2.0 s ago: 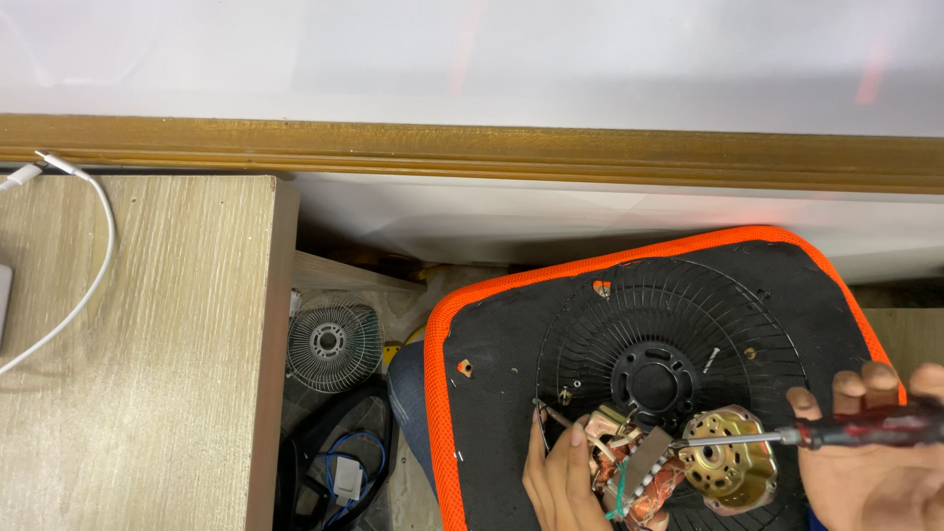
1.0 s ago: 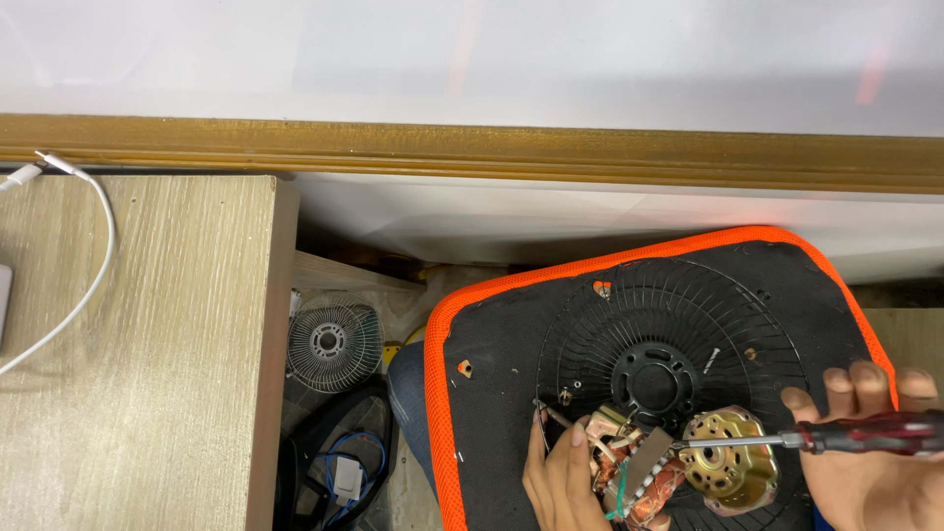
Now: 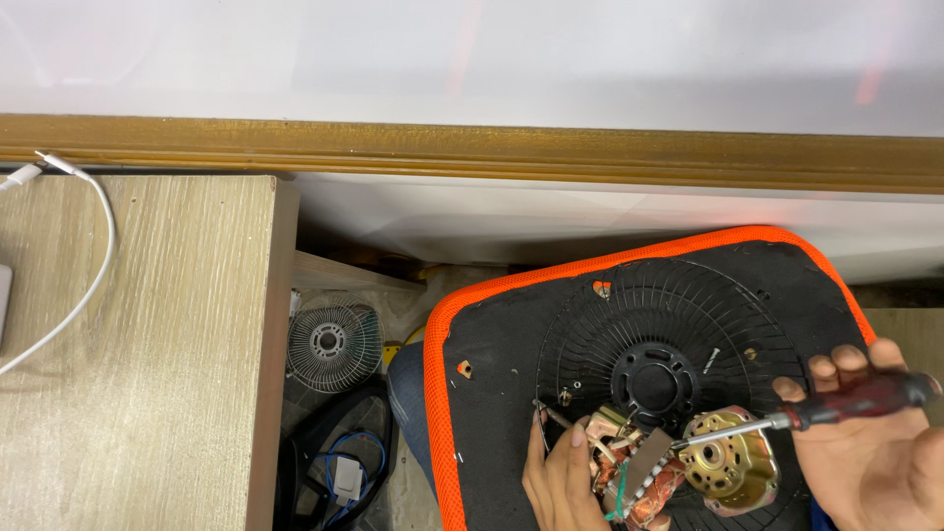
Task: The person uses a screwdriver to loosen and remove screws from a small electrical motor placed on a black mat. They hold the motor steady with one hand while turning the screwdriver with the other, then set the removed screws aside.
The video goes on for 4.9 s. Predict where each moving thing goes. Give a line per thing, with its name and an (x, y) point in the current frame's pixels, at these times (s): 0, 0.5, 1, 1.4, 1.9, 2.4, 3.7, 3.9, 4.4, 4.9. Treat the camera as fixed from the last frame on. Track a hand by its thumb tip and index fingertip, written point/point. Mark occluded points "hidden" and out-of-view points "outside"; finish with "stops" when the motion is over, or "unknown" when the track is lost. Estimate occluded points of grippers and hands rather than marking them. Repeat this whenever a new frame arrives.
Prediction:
red and black screwdriver: (811, 413) (817, 418) (818, 422) (827, 453) (829, 466) (827, 443) (825, 442) stops
left hand: (648, 489)/(569, 424) (655, 499)/(569, 425) (655, 500)/(570, 427) (655, 494)/(570, 429) (652, 496)/(567, 427) (651, 497)/(568, 428) (651, 499)/(568, 428) (660, 504)/(570, 426) (651, 496)/(568, 423) (646, 492)/(568, 426)
right hand: (932, 433)/(879, 368) (933, 464)/(902, 376) (943, 463)/(896, 386) (936, 506)/(929, 415) (938, 511)/(934, 452) (934, 485)/(928, 440) (924, 464)/(906, 443) (907, 449)/(918, 426) (903, 450)/(893, 419) (917, 459)/(890, 424)

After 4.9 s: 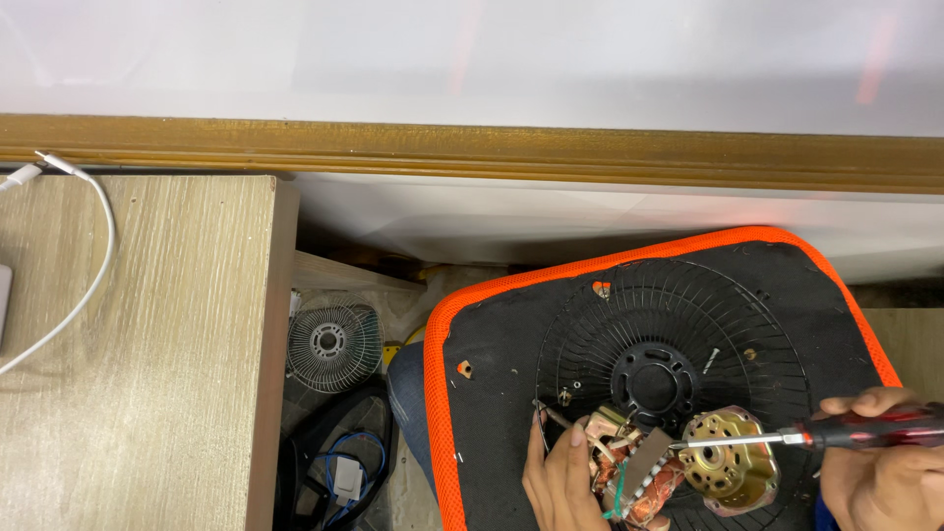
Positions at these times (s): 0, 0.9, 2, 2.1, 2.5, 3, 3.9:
left hand: (647, 491)/(569, 425) (655, 497)/(570, 426) (659, 500)/(572, 426) (669, 506)/(573, 427) (661, 470)/(571, 423) (652, 473)/(566, 422) (647, 467)/(567, 423)
right hand: (917, 458)/(890, 423) (909, 425)/(907, 385) (914, 438)/(890, 415) (913, 450)/(898, 407) (905, 437)/(878, 419) (882, 435)/(871, 417) (907, 446)/(881, 417)

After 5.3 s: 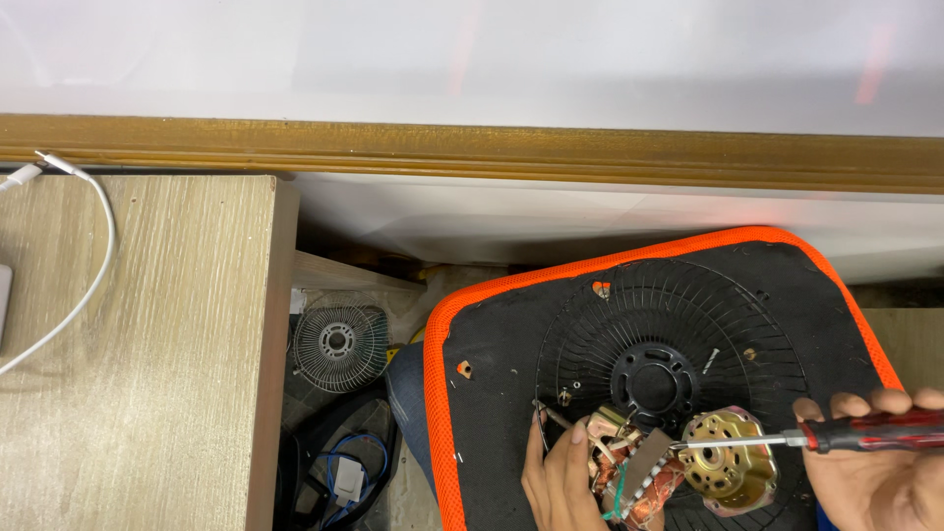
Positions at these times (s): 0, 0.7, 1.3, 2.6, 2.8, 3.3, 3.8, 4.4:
red and black screwdriver: (826, 435) (822, 434) (811, 413) (827, 444) (814, 419) (822, 436) stops
right hand: outside/(915, 406) (933, 447)/(894, 423) (932, 440)/(878, 377) outside/(911, 422) (936, 452)/(875, 397) (939, 459)/(889, 398) (932, 461)/(880, 406) (940, 487)/(893, 398)

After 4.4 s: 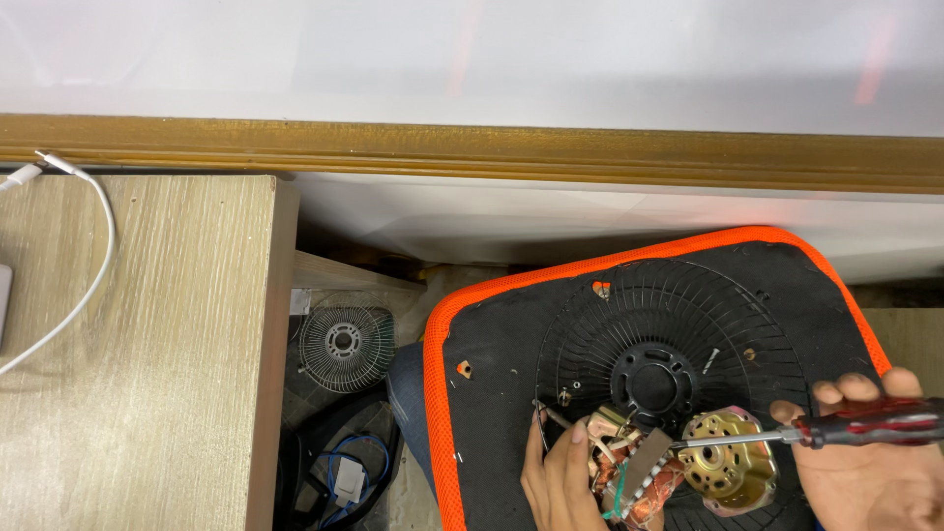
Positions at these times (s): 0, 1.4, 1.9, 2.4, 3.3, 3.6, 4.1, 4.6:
right hand: (939, 488)/(893, 398) (935, 453)/(890, 422) (940, 459)/(900, 423) (938, 462)/(902, 426) outside/(899, 382) (919, 456)/(884, 416) (938, 460)/(887, 429) (939, 471)/(885, 440)

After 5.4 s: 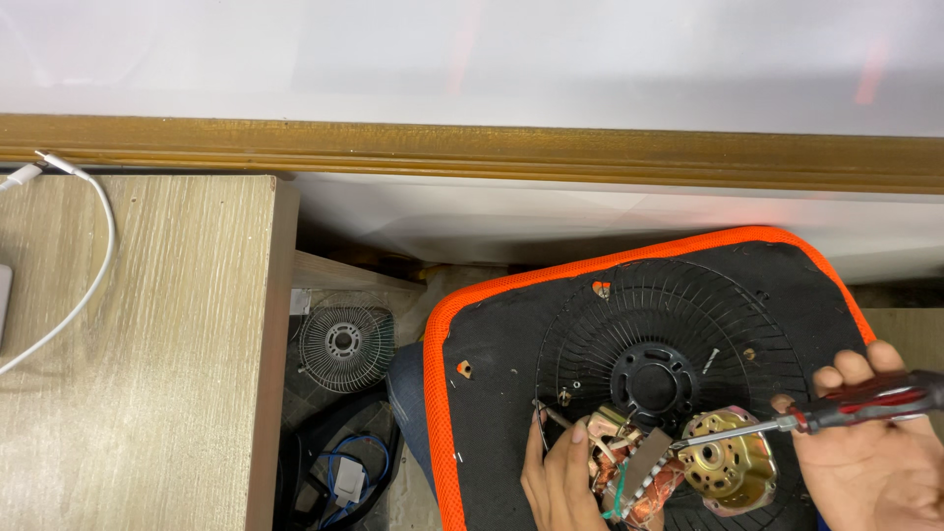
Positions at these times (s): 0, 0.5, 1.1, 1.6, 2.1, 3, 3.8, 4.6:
red and black screwdriver: (817, 414) (841, 441) (836, 446) (837, 425) (828, 435) (853, 430) (820, 461) (814, 448)
small electric motor with copper windings: (630, 469) (627, 467) (661, 431) (663, 419) (658, 424) (636, 428) stops
brass-colored motor end cover: (727, 460) (727, 460) (732, 452) (735, 449) (740, 397) (736, 385) stops
left hand: (654, 471)/(571, 419) (611, 472)/(565, 432) (670, 478)/(657, 447) (686, 478)/(616, 424) (703, 452)/(602, 434) (666, 460)/(590, 416) (657, 470)/(591, 420) (660, 473)/(591, 421)
right hand: (941, 453)/(883, 377) outside/(913, 434) (925, 431)/(891, 412) (938, 427)/(927, 403) (937, 433)/(909, 405) (942, 461)/(925, 435) (933, 502)/(903, 459) (932, 469)/(910, 428)

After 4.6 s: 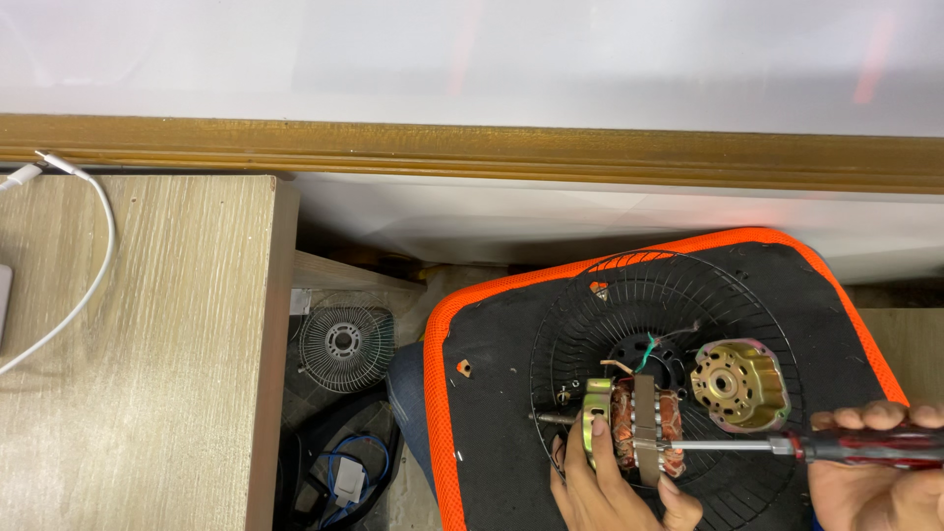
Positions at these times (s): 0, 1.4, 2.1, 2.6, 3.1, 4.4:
left hand: (662, 472)/(593, 420) (663, 471)/(597, 421) (663, 472)/(596, 422) (661, 472)/(596, 422) (663, 472)/(596, 423) (668, 479)/(651, 425)
right hand: (934, 468)/(911, 427) outside/(917, 397) (933, 452)/(890, 411) (935, 450)/(894, 400) (935, 449)/(918, 394) (923, 455)/(887, 415)

